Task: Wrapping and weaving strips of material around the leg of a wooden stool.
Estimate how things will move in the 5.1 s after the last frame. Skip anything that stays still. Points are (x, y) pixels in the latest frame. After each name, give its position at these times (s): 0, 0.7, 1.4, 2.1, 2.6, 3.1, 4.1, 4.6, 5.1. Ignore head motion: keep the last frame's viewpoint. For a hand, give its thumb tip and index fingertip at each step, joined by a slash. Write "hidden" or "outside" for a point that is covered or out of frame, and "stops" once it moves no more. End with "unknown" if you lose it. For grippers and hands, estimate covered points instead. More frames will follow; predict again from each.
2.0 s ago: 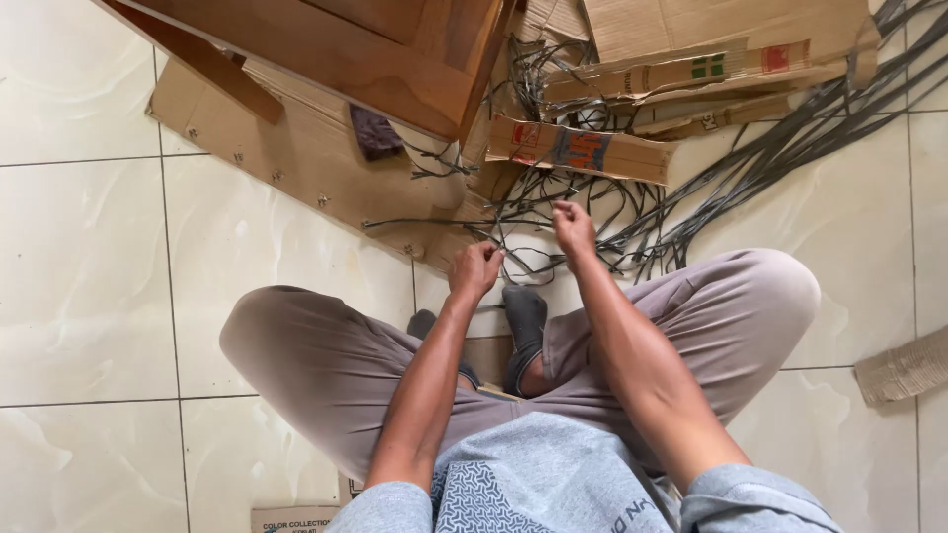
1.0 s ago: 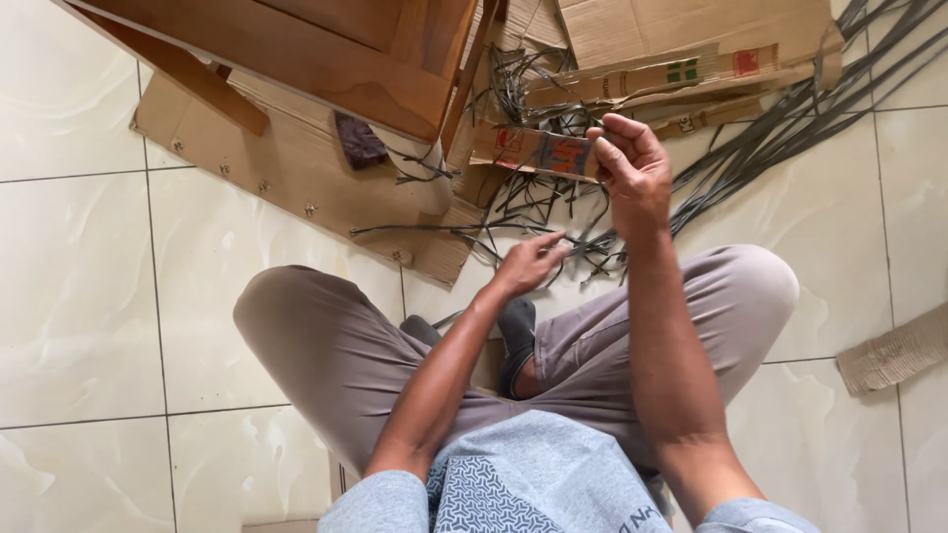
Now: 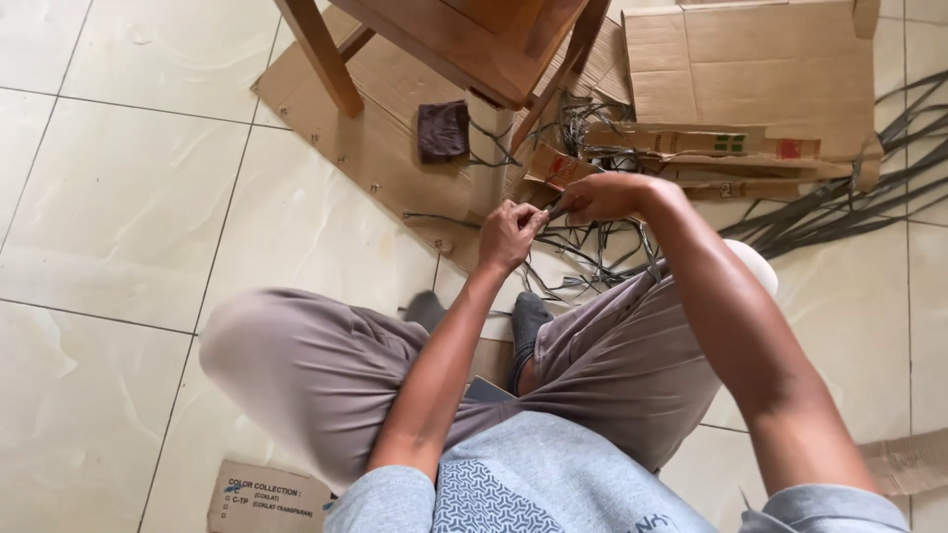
dark grey plastic tying strip: (551, 212) (522, 189) (495, 202) (492, 218) (495, 228) (498, 236) (488, 228) stops
left hand: (545, 216)/(540, 221) (458, 207)/(455, 207) (471, 187)/(478, 178) (475, 223)/(476, 223) (502, 229)/(495, 230) (499, 236)/(493, 235) (461, 224)/(481, 233) (484, 232)/(482, 234) (486, 240)/(486, 241)
right hand: (570, 227)/(563, 215) (579, 171)/(584, 175) (510, 185)/(510, 179) (511, 216)/(511, 218) (496, 223)/(496, 224) (495, 228)/(497, 232) stops

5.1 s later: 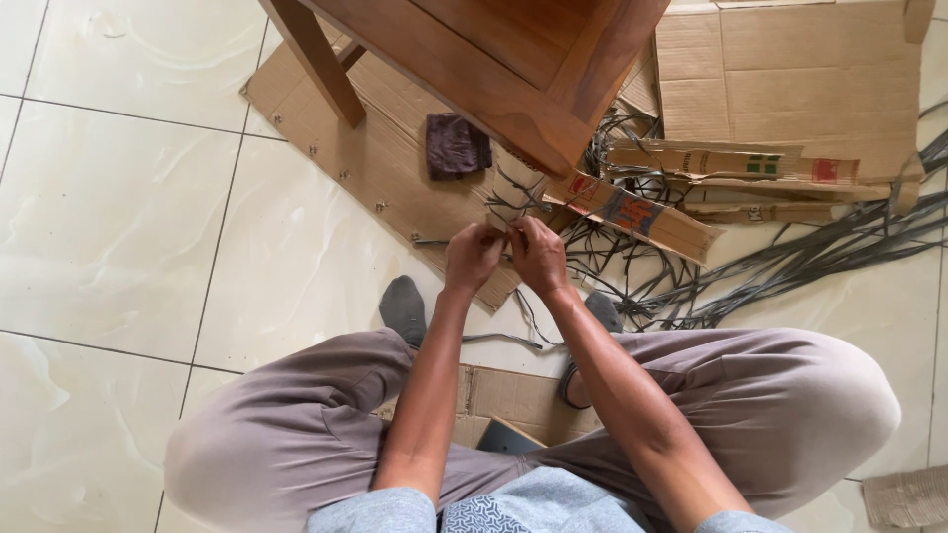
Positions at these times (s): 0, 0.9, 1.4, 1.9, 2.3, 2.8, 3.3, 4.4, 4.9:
dark grey plastic tying strip: (505, 222) (505, 217) (503, 214) (504, 223) (508, 215) (513, 211) (525, 208) stops
left hand: (504, 240)/(504, 240) (495, 218)/(500, 225) (500, 227)/(499, 221) (496, 229)/(496, 231) (491, 220)/(485, 224) (490, 212)/(485, 212) (501, 247)/(486, 235) (543, 229)/(534, 241) (539, 227)/(526, 237)
right hand: (509, 229)/(511, 226) (508, 227)/(514, 231) (508, 227)/(509, 225) (512, 228)/(517, 224) (525, 218)/(532, 220) (536, 215)/(537, 219) (591, 229)/(584, 235) (574, 240)/(572, 238) (541, 241)/(540, 233)

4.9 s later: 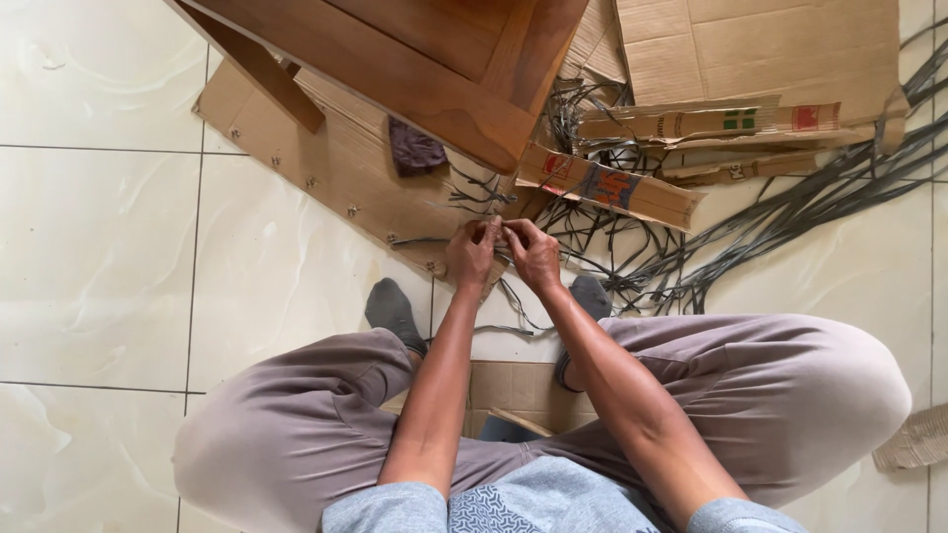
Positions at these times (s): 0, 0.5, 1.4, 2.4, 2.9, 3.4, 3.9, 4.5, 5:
dark grey plastic tying strip: hidden hidden (530, 233) (505, 247) (508, 263) (542, 254) (542, 212) (506, 224) (489, 215)
left hand: (499, 218)/(490, 229) (479, 227)/(458, 204) (504, 248)/(502, 239) (499, 244)/(494, 238) (507, 259)/(508, 249) (517, 277)/(522, 269) (530, 225)/(532, 207) (508, 211)/(506, 210) (457, 200)/(455, 202)
right hand: (503, 231)/(501, 223) (492, 221)/(491, 203) (555, 228)/(556, 215) (505, 251)/(505, 248) (506, 270)/(501, 272) (578, 207)/(571, 211) (563, 193)/(557, 180) (504, 222)/(501, 218) (525, 219)/(524, 229)

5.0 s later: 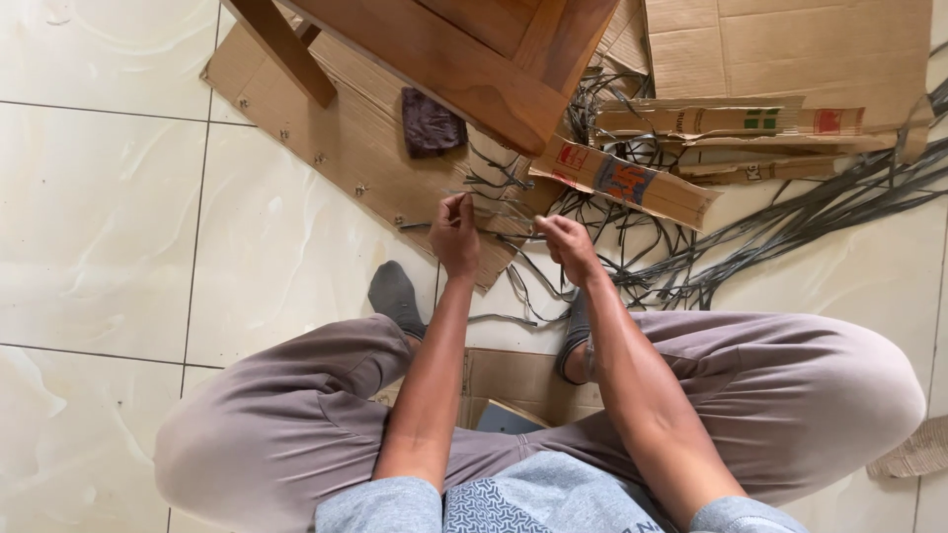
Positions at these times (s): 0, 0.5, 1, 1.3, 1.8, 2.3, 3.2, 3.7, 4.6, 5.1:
dark grey plastic tying strip: (504, 212) (593, 200) (516, 193) (504, 199) (499, 194) (504, 205) (512, 229) (505, 232) (501, 226) (498, 221)
left hand: (471, 196)/(469, 198) (508, 195)/(460, 166) (508, 202)/(474, 165) (462, 181)/(470, 169) (471, 183)/(472, 174) (474, 211)/(470, 214) (514, 248)/(516, 243) (507, 244)/(503, 244) (497, 234)/(493, 245) (476, 210)/(491, 221)
right hand: (539, 218)/(538, 227) (598, 198)/(590, 202) (528, 169)/(525, 167) (520, 173)/(521, 165) (520, 178)/(523, 172) (536, 197)/(534, 198) (513, 227)/(514, 225) (503, 226)/(500, 231) stops

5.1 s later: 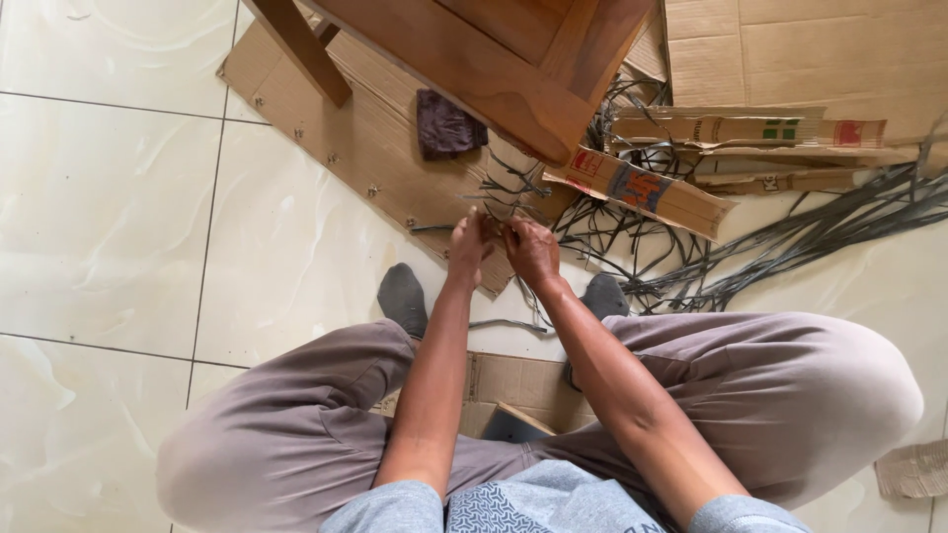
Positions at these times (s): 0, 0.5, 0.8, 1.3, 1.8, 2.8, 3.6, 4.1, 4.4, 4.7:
dark grey plastic tying strip: (496, 219) (492, 212) (491, 213) (494, 222) (494, 219) (495, 219) (485, 202) (489, 199) (499, 197) (505, 203)
left hand: (473, 207)/(488, 218) (481, 213)/(501, 218) (494, 226)/(505, 219) (490, 221)/(483, 236) (467, 215)/(484, 221) (498, 234)/(486, 235) (467, 200)/(459, 203) (463, 211)/(455, 200) (480, 211)/(473, 186) (500, 220)/(492, 232)
right hand: (503, 230)/(503, 225) (502, 226)/(500, 225) (500, 231)/(499, 228) (501, 230)/(504, 227) (501, 226)/(502, 230) (503, 229)/(500, 229) (503, 220)/(501, 213) (512, 219)/(511, 213) (522, 212)/(522, 196) (508, 238)/(517, 213)

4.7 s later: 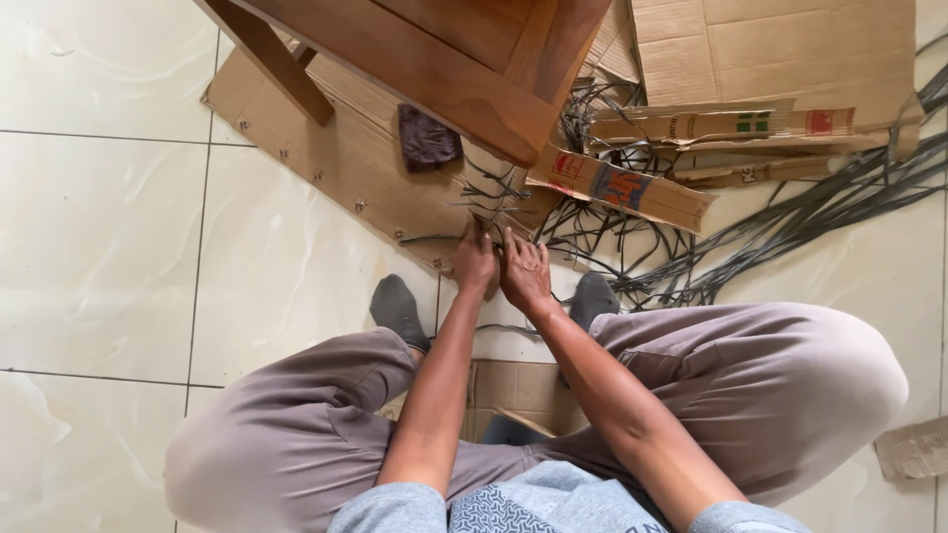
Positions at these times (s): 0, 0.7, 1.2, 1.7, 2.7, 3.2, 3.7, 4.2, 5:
dark grey plastic tying strip: hidden hidden (560, 231) (559, 215) (525, 245) (516, 268) (532, 252) (515, 225) (505, 239)
left hand: (491, 234)/(484, 247) (496, 229)/(481, 234) (496, 228)/(476, 230) (498, 237)/(479, 227) (520, 240)/(528, 253) (512, 270)/(511, 265) (500, 255)/(495, 257) (458, 205)/(464, 198) (474, 221)/(478, 209)
right hand: (500, 251)/(508, 227) (501, 268)/(508, 243) (565, 236)/(564, 230) (562, 220)/(563, 209) (518, 266)/(514, 249) (526, 281)/(516, 278) (579, 227)/(568, 221) (530, 224)/(524, 215) (529, 211)/(528, 210)

